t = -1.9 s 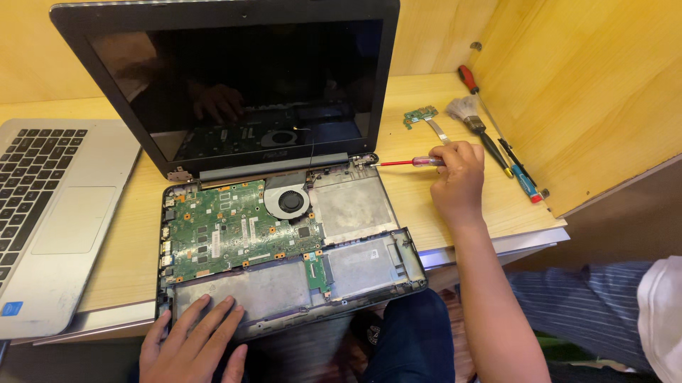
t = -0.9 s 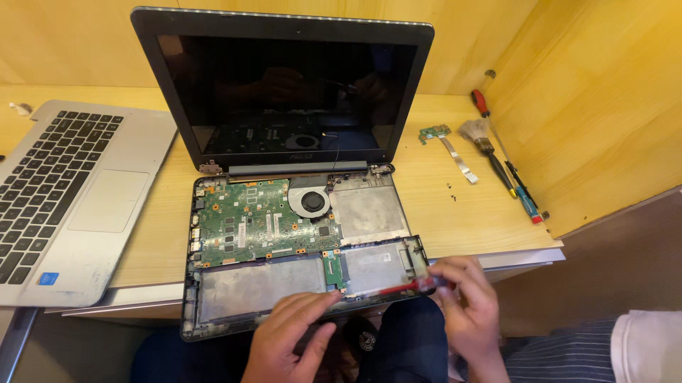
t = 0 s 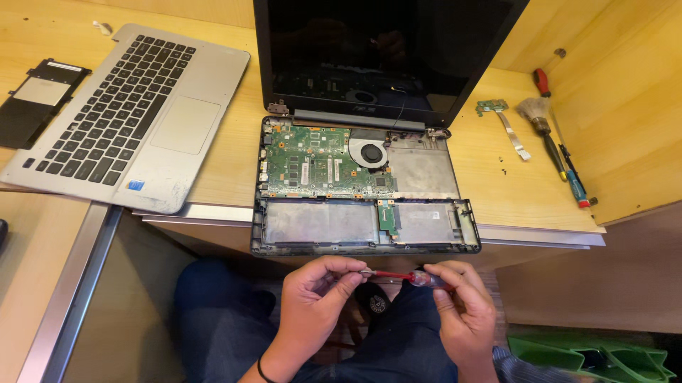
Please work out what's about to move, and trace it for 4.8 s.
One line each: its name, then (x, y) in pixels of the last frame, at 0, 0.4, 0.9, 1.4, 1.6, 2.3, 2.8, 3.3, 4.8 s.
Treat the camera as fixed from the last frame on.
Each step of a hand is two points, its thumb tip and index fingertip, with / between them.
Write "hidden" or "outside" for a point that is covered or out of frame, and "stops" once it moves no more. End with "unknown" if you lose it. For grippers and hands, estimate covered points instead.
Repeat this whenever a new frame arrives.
red screwdriver with clear dotted handle and red shaft: (422, 279) (421, 286) (417, 286) (446, 310) (445, 311) (451, 305) (488, 219) (446, 165) (436, 141)
left hand: (361, 277)/(362, 268) (353, 277)/(357, 273) (348, 276)/(353, 272) (361, 296)/(365, 297) (363, 295)/(367, 295) (361, 297)/(361, 282) (334, 259)/(338, 251) (338, 177)/(340, 154) (344, 189)/(384, 179)
right hand: (437, 284)/(427, 268) (441, 291)/(434, 274) (440, 292)/(432, 275) (465, 322)/(518, 297) (453, 319)/(528, 308) (463, 310)/(529, 297) (500, 211)/(568, 202) (456, 155)/(499, 141) (432, 134)/(477, 96)

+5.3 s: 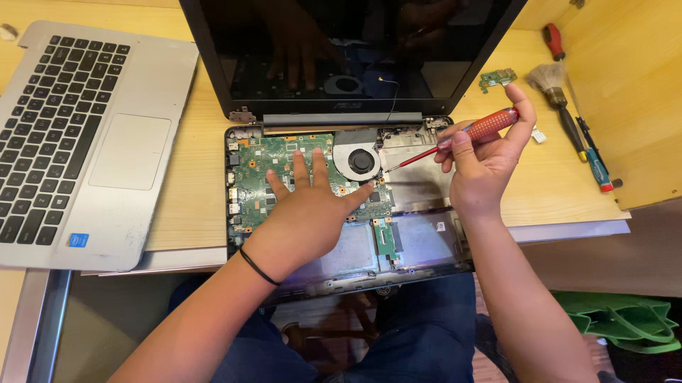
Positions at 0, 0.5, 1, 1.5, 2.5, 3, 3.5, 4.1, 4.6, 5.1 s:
red screwdriver with clear dotted handle and red shaft: (450, 141) (452, 144) (462, 143) (464, 148) (492, 136) (474, 151) (457, 165) (456, 173) (465, 150) (467, 140)
left hand: (323, 216)/(368, 189) (354, 229)/(360, 190) (360, 229)/(366, 189) (351, 224)/(364, 189) (357, 205)/(358, 203) (340, 207)/(343, 214) (352, 229)/(364, 204) (353, 225)/(372, 205) (339, 227)/(373, 203) (348, 237)/(370, 205)
right hand: (458, 126)/(516, 91) (458, 132)/(522, 95) (473, 131)/(529, 96) (472, 132)/(525, 98) (502, 118)/(517, 125) unknown

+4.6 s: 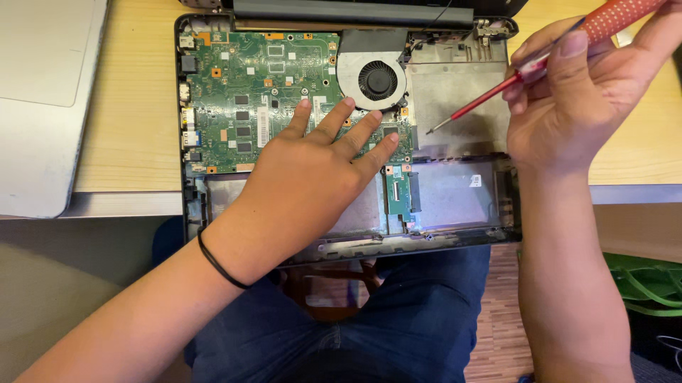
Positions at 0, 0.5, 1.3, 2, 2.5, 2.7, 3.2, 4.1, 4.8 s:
red screwdriver with clear dotted handle and red shaft: (538, 64) (541, 50) (564, 35) (530, 49) stops
green motherboard with cooling fan: (293, 104) (293, 104) (293, 104) (289, 102) (284, 90) (284, 78) (319, 36) (281, 71) (292, 58)
left hand: (343, 168)/(391, 138) (354, 182)/(387, 140) (284, 195)/(358, 152) (207, 189)/(150, 24) (185, 182)/(103, 14) (188, 170)/(86, 9) (214, 174)/(110, 32) (191, 139)/(118, 23) (190, 135)/(132, 31)
right hand: (575, 27)/outside (580, 12)/outside (545, 18)/outside (368, 197)/(369, 98) (355, 156)/(335, 106) (361, 145)/(346, 104) (400, 73)/(380, 40) (337, 146)/(329, 108) (377, 124)/(363, 79)

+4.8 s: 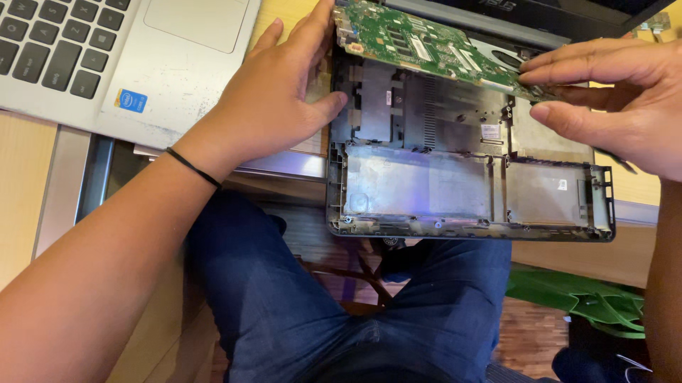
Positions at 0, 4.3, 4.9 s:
green motherboard with cooling fan: (442, 48) outside outside
left hand: (342, 100)/outside outside outside

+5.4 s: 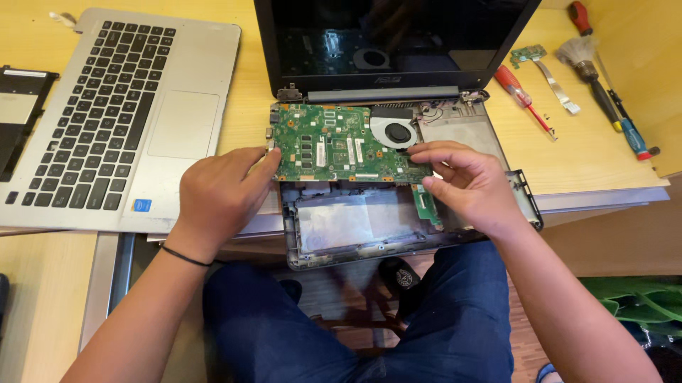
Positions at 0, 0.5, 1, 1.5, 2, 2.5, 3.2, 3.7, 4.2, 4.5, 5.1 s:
green motherboard with cooling fan: (346, 144) (343, 147) (343, 148) (345, 150) (345, 150) (348, 149) (334, 155) (340, 142) (337, 117) (344, 101) (349, 84)
left hand: (271, 167)/(278, 156) (261, 170)/(275, 161) (258, 169)/(278, 155) (281, 191)/(281, 155) (281, 195)/(283, 157) (282, 197)/(282, 159) (292, 215)/(273, 125) (304, 212)/(272, 128) (306, 209)/(279, 132) (301, 204)/(291, 145) (299, 202)/(291, 147)
right hand: (421, 183)/(417, 157) (423, 171)/(414, 151) (404, 155)/(390, 108) (402, 162)/(390, 106) (400, 163)/(394, 117) (400, 152)/(393, 120) (354, 208)/(313, 118) (377, 177)/(328, 141) (384, 137)/(334, 116) (377, 119)/(338, 81) (394, 84)/(385, 83)

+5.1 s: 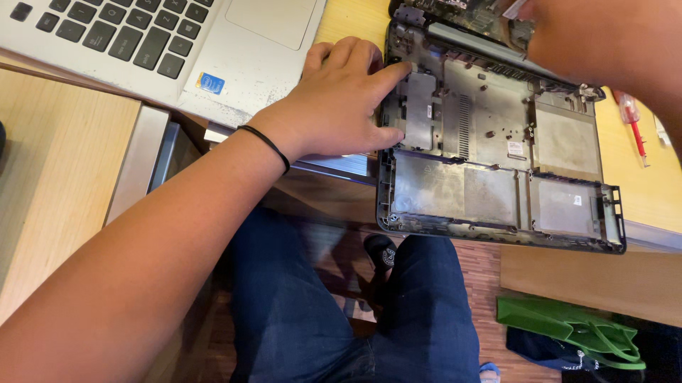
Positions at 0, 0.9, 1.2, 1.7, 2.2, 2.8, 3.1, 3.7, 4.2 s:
green motherboard with cooling fan: (490, 16) (512, 28) (515, 34) (517, 35) (514, 34) (509, 33) (501, 48) (490, 55) (501, 47)
left hand: (401, 136)/(407, 68) (400, 129)/(407, 67) (401, 127)/(410, 66) (403, 127)/(411, 64) (403, 126)/(410, 65) (404, 126)/(410, 65) (404, 125)/(401, 48) (405, 123)/(396, 30) (405, 120)/(401, 33)
right hand: (555, 32)/(532, 30) (565, 40)/(560, 52) (563, 37)/(525, 44) (559, 17)/(553, 32) unknown

